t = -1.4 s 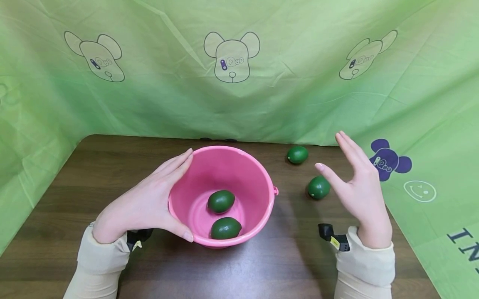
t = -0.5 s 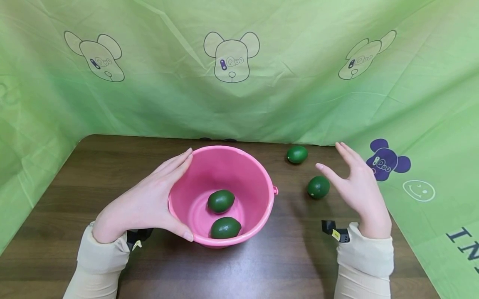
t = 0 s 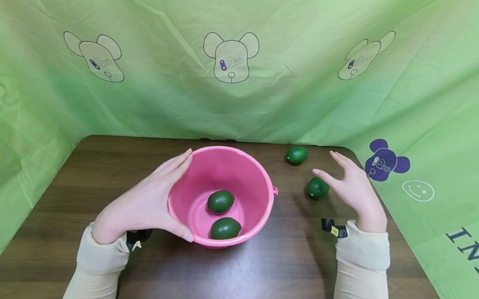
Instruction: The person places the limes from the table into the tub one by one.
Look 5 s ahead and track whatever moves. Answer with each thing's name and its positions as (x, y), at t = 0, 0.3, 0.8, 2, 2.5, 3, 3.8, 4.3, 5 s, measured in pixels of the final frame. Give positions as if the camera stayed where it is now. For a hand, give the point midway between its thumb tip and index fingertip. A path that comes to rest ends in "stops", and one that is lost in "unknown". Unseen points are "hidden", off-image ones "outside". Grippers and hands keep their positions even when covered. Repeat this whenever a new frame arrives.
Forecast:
green lime: (317, 189) (317, 189) (317, 189) (317, 187) (317, 187) (318, 185) (318, 181) (318, 177) (317, 173)
right hand: (337, 160) (334, 167) (331, 176) (328, 183) (328, 183) (328, 180) (327, 177) (328, 174) (327, 170)

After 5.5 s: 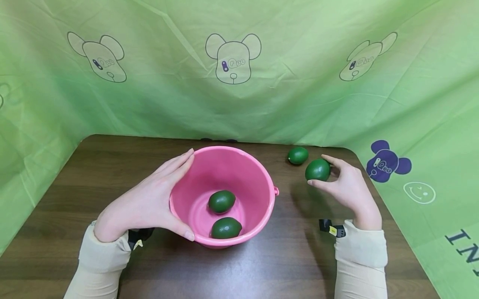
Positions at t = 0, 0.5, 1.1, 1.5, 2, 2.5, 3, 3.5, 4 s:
green lime: (318, 171) (317, 170) (318, 167) (318, 166) (318, 164) (317, 163) (317, 162) (317, 161) (315, 158)
right hand: (328, 168) (328, 166) (328, 165) (327, 163) (328, 163) (327, 162) (328, 161) (327, 160) (325, 158)

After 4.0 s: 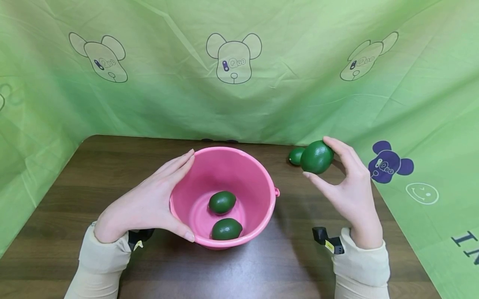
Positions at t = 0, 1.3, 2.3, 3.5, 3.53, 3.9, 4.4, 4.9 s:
green lime: (317, 158) (306, 157) (301, 157) (284, 164) (283, 164) (272, 168) (256, 175) (247, 180)
right hand: (327, 158) (319, 158) (314, 162) (299, 168) (298, 169) (286, 173) (271, 180) (262, 187)

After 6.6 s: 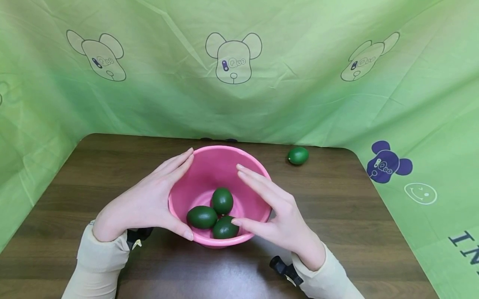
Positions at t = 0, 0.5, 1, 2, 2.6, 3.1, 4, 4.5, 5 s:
right hand: (249, 198) (257, 192) (267, 183) (290, 162) (298, 157) (306, 154) (312, 150) unknown

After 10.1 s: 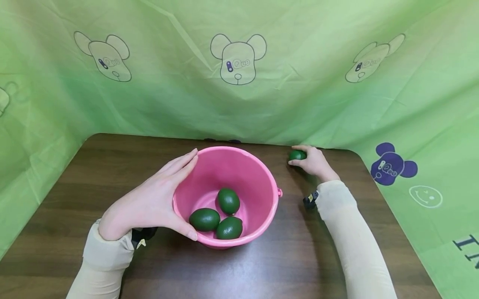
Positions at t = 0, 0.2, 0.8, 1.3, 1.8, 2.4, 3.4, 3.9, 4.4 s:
green lime: (297, 156) (298, 157) (296, 154) (288, 144) (281, 135) (275, 137) (268, 141) (260, 148) (252, 153)
right hand: (303, 153) (303, 153) (302, 149) (293, 139) (286, 132) (279, 134) (272, 142) (265, 149) (258, 155)

